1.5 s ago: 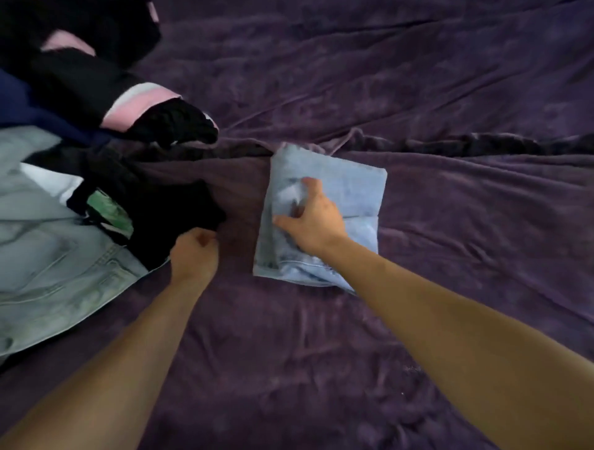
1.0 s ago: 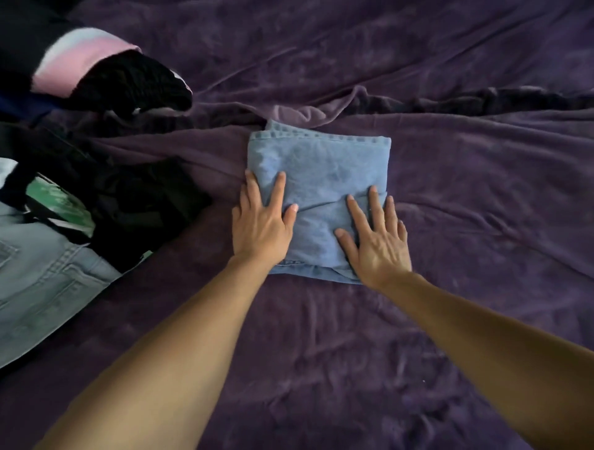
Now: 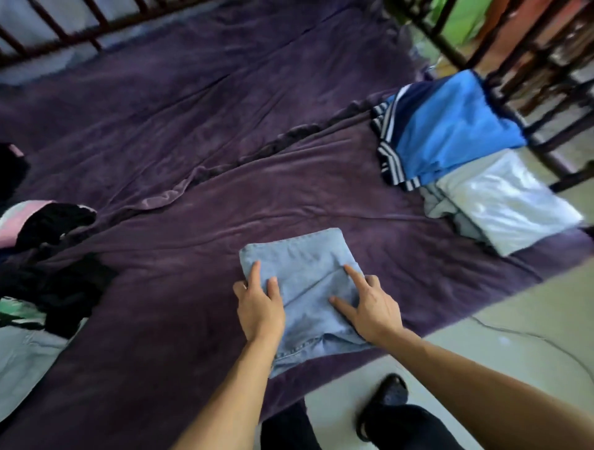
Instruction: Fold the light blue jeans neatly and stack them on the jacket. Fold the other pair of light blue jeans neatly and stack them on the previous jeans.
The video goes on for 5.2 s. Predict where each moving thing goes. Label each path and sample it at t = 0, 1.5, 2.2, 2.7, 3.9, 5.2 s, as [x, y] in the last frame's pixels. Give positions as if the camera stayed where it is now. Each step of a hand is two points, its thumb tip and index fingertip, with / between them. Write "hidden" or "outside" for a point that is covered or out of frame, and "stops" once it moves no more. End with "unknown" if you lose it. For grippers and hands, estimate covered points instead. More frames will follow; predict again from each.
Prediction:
light blue jeans: [304, 297] [510, 210] [533, 209] stops
pale grey-blue jeans: [23, 362] [23, 362] [23, 362] [23, 362] [23, 362] outside
left hand: [272, 276]/[257, 260] [475, 205]/[476, 184] [471, 364]/[448, 350] outside outside outside
right hand: [331, 297]/[345, 264] [525, 212]/[529, 188] [556, 275]/[542, 266] outside/[254, 427] outside/[13, 399] outside

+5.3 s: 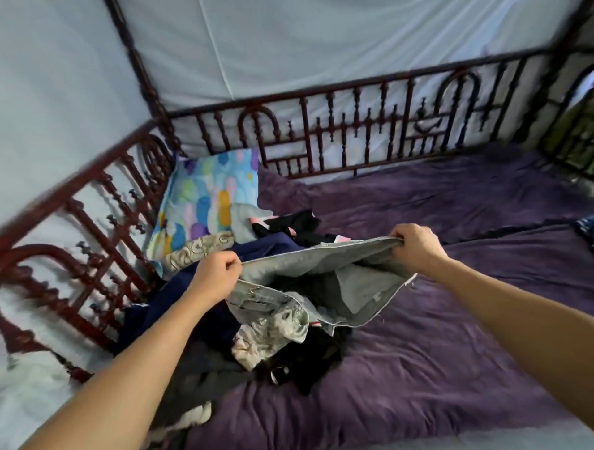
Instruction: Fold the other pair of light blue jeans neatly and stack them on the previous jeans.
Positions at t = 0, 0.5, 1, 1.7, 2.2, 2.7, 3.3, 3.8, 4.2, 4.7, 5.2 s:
pale grey-blue jeans: [316, 283] [240, 178] [246, 240] [229, 109] [322, 230] [465, 244] [574, 246] outside [561, 278] [537, 270] [485, 286]
left hand: [234, 265]/[235, 277] [101, 62]/[97, 83] [145, 185]/[150, 175] outside [284, 85]/[282, 77] [460, 103]/[460, 97] outside outside [536, 227]/[531, 226] [418, 276]/[414, 277] [369, 260]/[362, 264]
right hand: [394, 248]/[389, 243] [360, 86]/[364, 87] [386, 161]/[375, 163] outside [478, 202]/[483, 195] outside outside outside outside [531, 283]/[525, 282] [440, 301]/[439, 299]

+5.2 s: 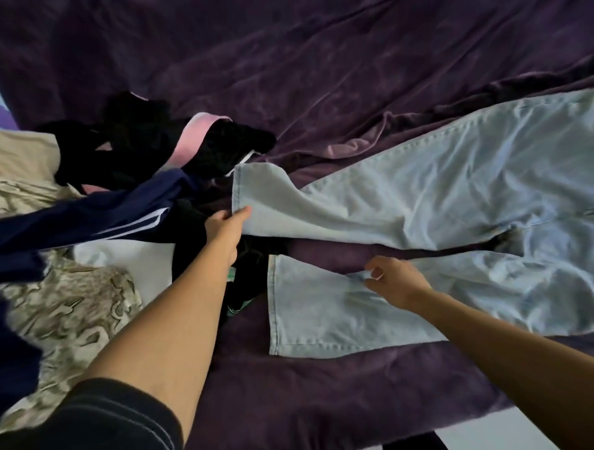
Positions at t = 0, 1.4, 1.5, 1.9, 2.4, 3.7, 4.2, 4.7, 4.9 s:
pale grey-blue jeans: [445, 237] [456, 250] [447, 255] [472, 257] [489, 248] [474, 188] [436, 201] [436, 201] [413, 210]
left hand: [251, 208]/[243, 210] [281, 340]/[281, 342] [264, 366]/[258, 364] [338, 359]/[336, 346] [510, 356]/[508, 334] [471, 189]/[469, 177] [453, 278]/[438, 261] [349, 385]/[346, 356] [297, 392]/[300, 347]
right hand: [365, 281]/[366, 269] [434, 338]/[432, 299] [444, 343]/[444, 305] [542, 345]/[538, 321] outside outside outside/[591, 147] [444, 281]/[425, 266] [372, 302]/[345, 282]

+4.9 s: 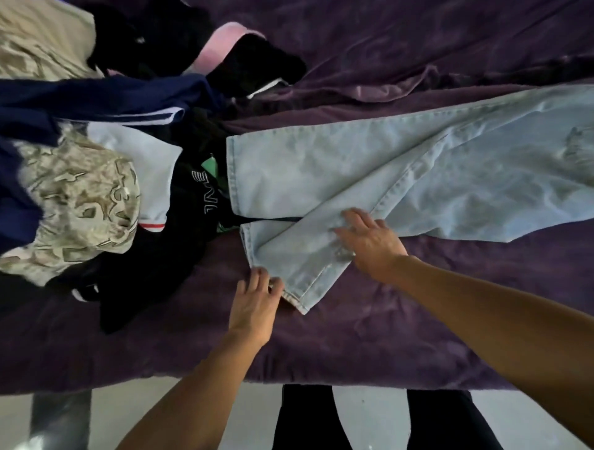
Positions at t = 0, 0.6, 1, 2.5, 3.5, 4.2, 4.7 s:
pale grey-blue jeans: [427, 181] [415, 169] [421, 172] [479, 168] [470, 168] [454, 172] [403, 164]
left hand: [261, 315]/[275, 278] [206, 172]/[207, 179] [245, 184]/[237, 189] [481, 237]/[465, 211] [449, 199]/[438, 168] [418, 219]/[419, 202] [296, 211]/[295, 206]
right hand: [355, 252]/[334, 226] [304, 119]/[309, 118] [329, 186]/[338, 158] outside outside [571, 151]/outside [391, 198]/[378, 185]

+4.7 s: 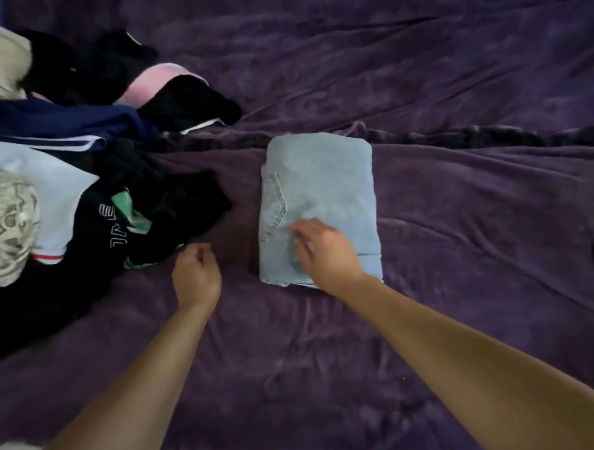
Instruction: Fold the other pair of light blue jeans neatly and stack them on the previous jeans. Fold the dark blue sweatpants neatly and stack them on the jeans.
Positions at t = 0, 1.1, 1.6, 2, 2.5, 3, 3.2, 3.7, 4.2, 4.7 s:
pale grey-blue jeans: [320, 209] [323, 252] [533, 425] outside outside outside outside outside outside hidden
left hand: [204, 250]/[208, 244] [302, 239]/[297, 212] [535, 421]/[518, 370] outside outside outside outside outside unknown
right hand: [298, 243]/[288, 229] [340, 261]/[359, 237] outside outside outside outside outside outside unknown

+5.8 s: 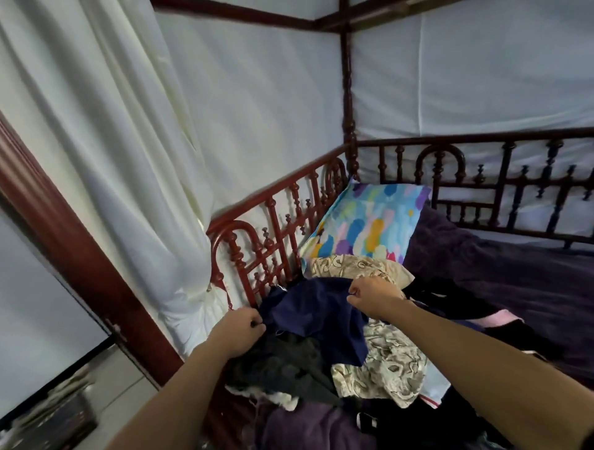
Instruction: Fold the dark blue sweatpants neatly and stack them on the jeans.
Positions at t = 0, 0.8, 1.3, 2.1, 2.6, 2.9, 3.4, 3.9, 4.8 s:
dark blue sweatpants with white stripes: [316, 311] [316, 311] [324, 296] [305, 269] [342, 255] [362, 244] [370, 227] [340, 238] [588, 377]
left hand: [264, 323]/[261, 326] [273, 316]/[278, 300] [275, 288]/[273, 291] [296, 185]/[292, 175] [315, 166]/[324, 161] [297, 170]/[302, 170] [293, 116]/[298, 119] [289, 99]/[287, 103] outside
right hand: [348, 295]/[351, 293] [310, 325]/[318, 297] [322, 303]/[322, 306] [293, 244]/[298, 244] [376, 169]/[355, 172] [348, 150]/[386, 150] [468, 125]/[456, 133] [328, 153]/[347, 155] outside

